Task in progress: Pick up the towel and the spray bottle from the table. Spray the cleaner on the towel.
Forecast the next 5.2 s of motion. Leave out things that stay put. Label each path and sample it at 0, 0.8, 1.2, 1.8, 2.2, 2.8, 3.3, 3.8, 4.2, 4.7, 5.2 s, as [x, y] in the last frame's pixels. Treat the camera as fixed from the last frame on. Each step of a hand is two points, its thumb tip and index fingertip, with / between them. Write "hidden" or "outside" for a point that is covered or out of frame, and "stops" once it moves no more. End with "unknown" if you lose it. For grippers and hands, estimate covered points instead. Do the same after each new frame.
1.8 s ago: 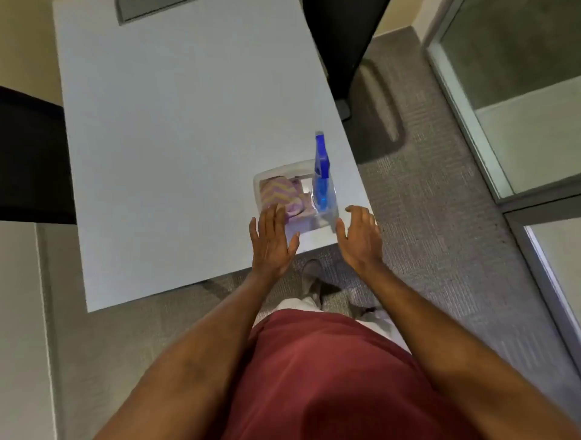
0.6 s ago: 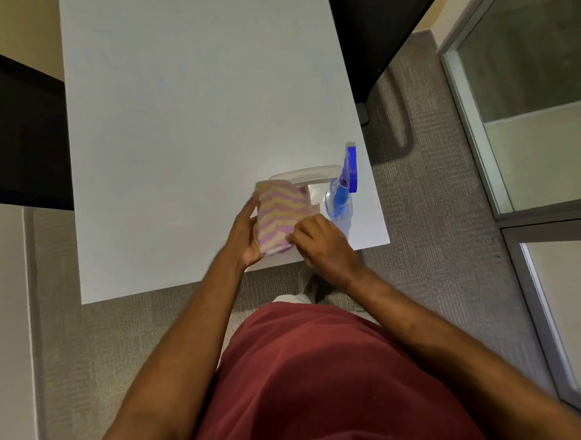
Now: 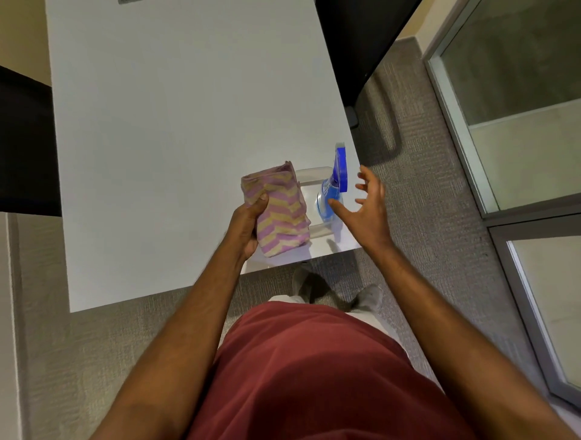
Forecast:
pink and cream zigzag towel: [278, 209] [263, 197] [269, 169] [275, 158] [278, 155] [283, 151] [281, 153] [264, 164] [256, 172] [248, 174] [266, 94]
blue spray bottle: [333, 186] [333, 177] [338, 195] [316, 214] [321, 221] [336, 224] [363, 215] [354, 181] [326, 179] [326, 184] [325, 178]
left hand: [267, 197]/[274, 198] [236, 179]/[256, 183] [240, 155]/[263, 156] [243, 148]/[266, 145] [246, 142]/[268, 140] [249, 138]/[269, 135] [248, 138]/[268, 135] [230, 147]/[256, 146] [222, 154]/[248, 154] [212, 155]/[239, 154] [215, 60]/[251, 66]
right hand: [332, 204]/[359, 173] [321, 160]/[322, 149] [321, 154]/[317, 162] [288, 204]/[306, 222] [293, 211]/[309, 229] [309, 217]/[330, 238] [330, 185]/[342, 207] [343, 152]/[351, 160] [314, 157]/[320, 158] [310, 174]/[322, 156] [359, 171]/[384, 134]

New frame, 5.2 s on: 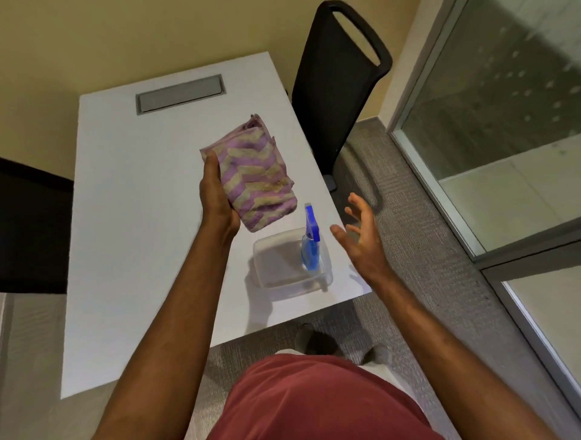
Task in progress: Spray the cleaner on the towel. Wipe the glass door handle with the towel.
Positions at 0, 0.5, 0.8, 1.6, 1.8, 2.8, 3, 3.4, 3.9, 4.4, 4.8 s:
pink and cream zigzag towel: [252, 174] [512, 195] outside outside outside outside outside outside outside outside outside
left hand: [213, 155]/[240, 156] [522, 129]/[524, 161] outside outside outside outside outside outside outside outside outside
right hand: [331, 226]/[349, 196] outside/[530, 179] outside outside outside outside outside outside outside outside outside

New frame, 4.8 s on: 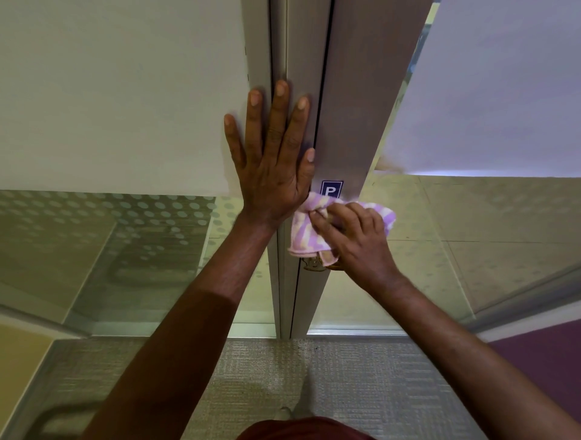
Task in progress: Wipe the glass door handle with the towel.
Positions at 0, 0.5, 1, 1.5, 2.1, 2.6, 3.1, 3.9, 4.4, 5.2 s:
pink and cream zigzag towel: [334, 225] [352, 186] [353, 180] [356, 211] [344, 210] [345, 221] [351, 211] [346, 205] [311, 258] [320, 244]
left hand: [299, 141]/[285, 99] [305, 146]/[288, 97] [308, 144]/[286, 100] [313, 144]/[288, 98] [310, 145]/[290, 102] [308, 143]/[290, 102] [304, 143]/[285, 101] stops
right hand: [328, 246]/[320, 210] [331, 198]/[328, 174] [331, 186]/[331, 161] [345, 224]/[332, 199] [329, 224]/[324, 200] [332, 232]/[326, 213] [345, 215]/[339, 192] [333, 223]/[327, 193] [320, 285]/[316, 246] [325, 265]/[331, 248]

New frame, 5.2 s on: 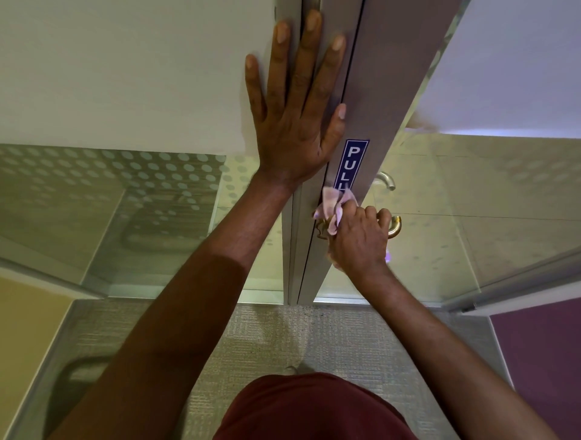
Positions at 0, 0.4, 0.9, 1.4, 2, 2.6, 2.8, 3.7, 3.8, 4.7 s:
pink and cream zigzag towel: [337, 210] [339, 225] [348, 233] [366, 236] [374, 237] [391, 237] [388, 239] [398, 227] [399, 228] [352, 242]
right hand: [341, 232]/[349, 215] [348, 237]/[349, 213] [364, 246]/[365, 223] [374, 249]/[379, 222] [373, 247]/[381, 217] [402, 213]/[371, 223] [395, 217]/[378, 234] [396, 217]/[386, 222] [379, 224]/[382, 219] [346, 257]/[333, 226]

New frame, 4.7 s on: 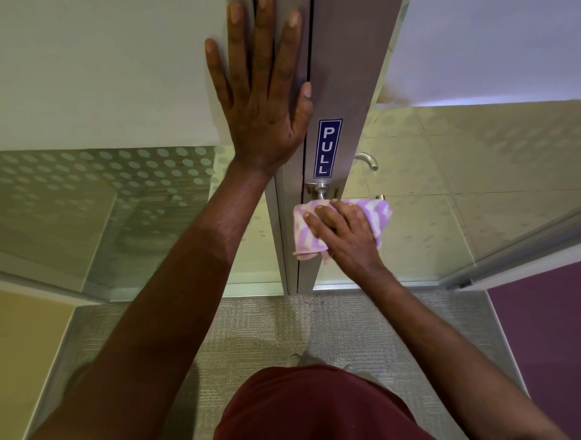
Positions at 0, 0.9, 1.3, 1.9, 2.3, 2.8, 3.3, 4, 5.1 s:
pink and cream zigzag towel: [338, 224] [395, 209] [406, 239] [332, 265] [359, 269] [377, 263] [348, 209] [376, 206] [372, 204]
left hand: [289, 73]/[265, 28] [291, 73]/[267, 29] [292, 75]/[270, 32] [290, 76]/[266, 35] [289, 75]/[267, 33] [289, 74]/[265, 31] [285, 73]/[261, 32] [287, 76]/[262, 41] [288, 74]/[264, 33]
right hand: [334, 239]/[317, 210] [384, 217]/[369, 199] [408, 231]/[405, 221] [334, 262]/[322, 250] [371, 264]/[350, 270] [399, 261]/[418, 232] [366, 191]/[386, 183] [334, 213]/[342, 196] [361, 222]/[368, 206]

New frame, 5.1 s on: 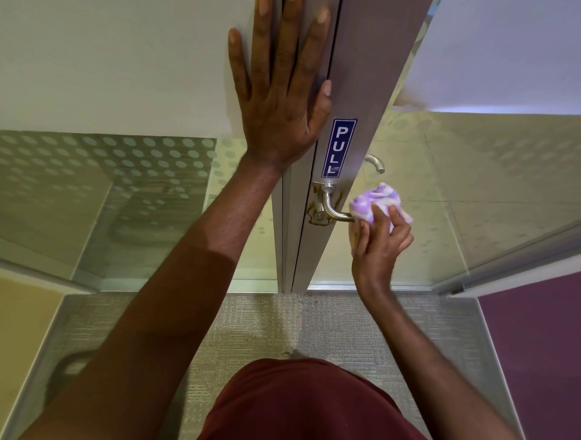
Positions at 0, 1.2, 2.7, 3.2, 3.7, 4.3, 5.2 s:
pink and cream zigzag towel: [378, 207] [384, 268] [332, 229] [333, 213] [334, 207] [335, 207] [329, 237]
left hand: [306, 71]/[286, 27] [304, 68]/[279, 28] [307, 67]/[286, 20] [319, 69]/[313, 3] [321, 69]/[316, 4] [321, 72]/[315, 8] unknown
right hand: [366, 224]/[374, 209] [392, 259]/[410, 237] [351, 225]/[371, 202] [304, 227]/[340, 213] [328, 228]/[344, 204] [323, 211]/[341, 192] [322, 253]/[341, 230]

